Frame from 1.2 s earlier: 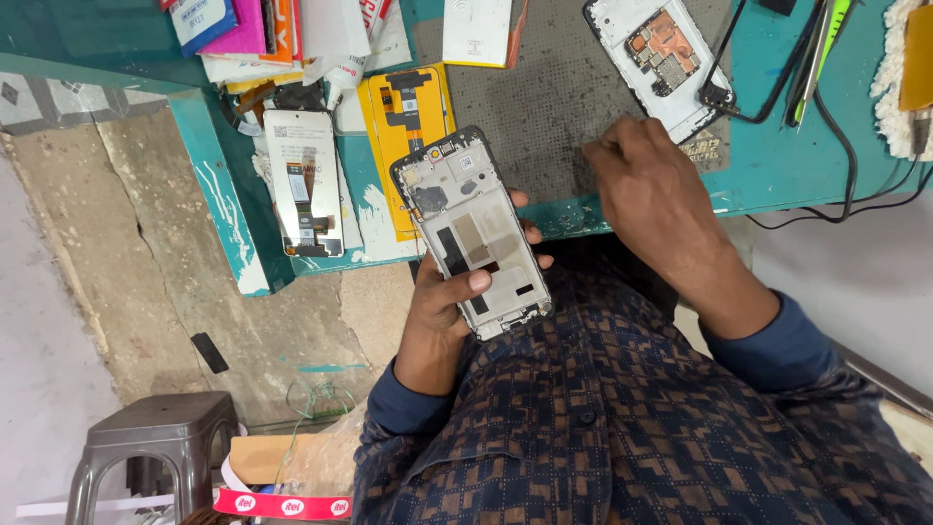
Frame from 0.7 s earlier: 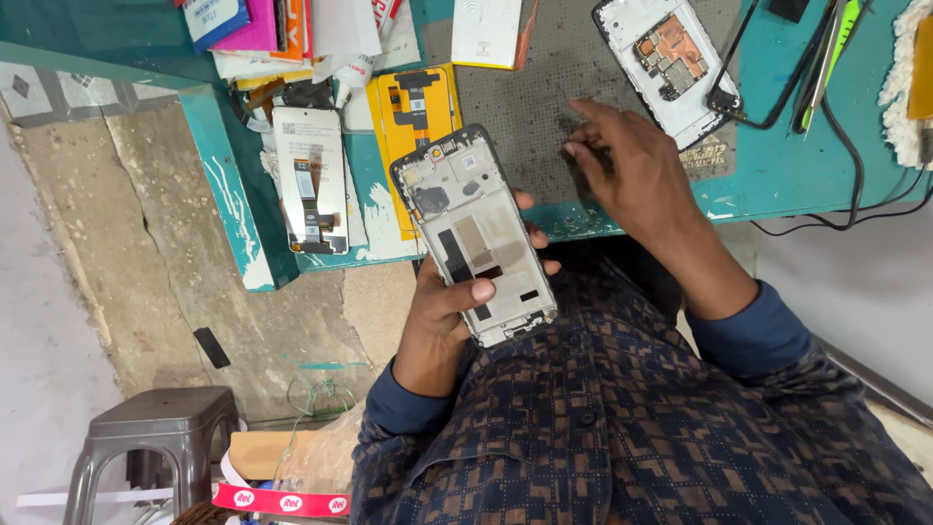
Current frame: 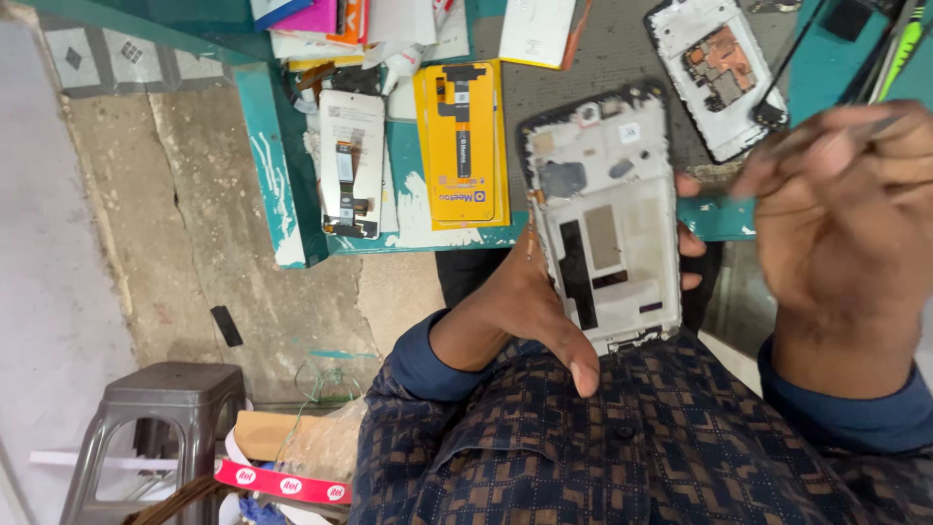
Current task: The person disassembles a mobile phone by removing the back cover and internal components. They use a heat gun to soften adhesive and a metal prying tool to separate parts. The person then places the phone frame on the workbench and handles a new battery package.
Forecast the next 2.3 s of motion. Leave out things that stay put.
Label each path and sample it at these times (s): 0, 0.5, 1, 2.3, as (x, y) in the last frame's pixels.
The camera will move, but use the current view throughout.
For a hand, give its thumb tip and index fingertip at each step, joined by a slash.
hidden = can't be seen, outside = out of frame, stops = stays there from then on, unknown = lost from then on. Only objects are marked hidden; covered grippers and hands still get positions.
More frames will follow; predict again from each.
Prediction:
silver phone frame with black edges: (605, 222) (639, 226) (639, 257) (626, 212)
metal tweezers: (824, 149) (676, 189) (658, 217) (666, 199)
left hand: (596, 378)/(650, 181) (622, 397)/(662, 228) (563, 385)/(673, 229) (606, 411)/(656, 195)
right hand: (829, 143)/(821, 136) (689, 199)/(690, 176) (676, 257)/(661, 230) (677, 227)/(710, 173)

